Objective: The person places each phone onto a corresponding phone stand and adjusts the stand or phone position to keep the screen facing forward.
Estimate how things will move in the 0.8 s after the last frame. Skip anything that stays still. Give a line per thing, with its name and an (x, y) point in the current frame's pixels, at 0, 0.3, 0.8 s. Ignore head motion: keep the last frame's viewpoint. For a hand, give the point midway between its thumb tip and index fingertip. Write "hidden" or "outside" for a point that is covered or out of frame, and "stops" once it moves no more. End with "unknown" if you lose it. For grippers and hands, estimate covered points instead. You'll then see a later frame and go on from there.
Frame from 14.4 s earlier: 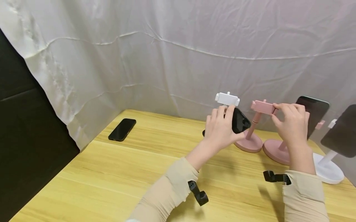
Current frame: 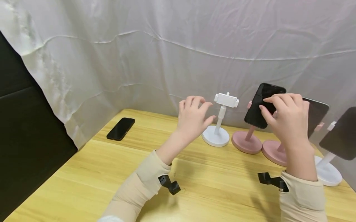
left hand: (213, 111) (199, 105) unknown
right hand: (265, 103) (255, 101) unknown

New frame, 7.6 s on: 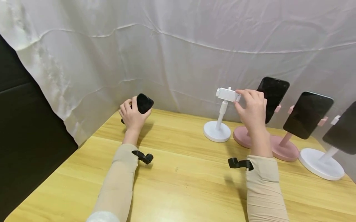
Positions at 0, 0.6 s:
black smartphone: (137, 109) (145, 105)
left hand: (145, 103) (154, 99)

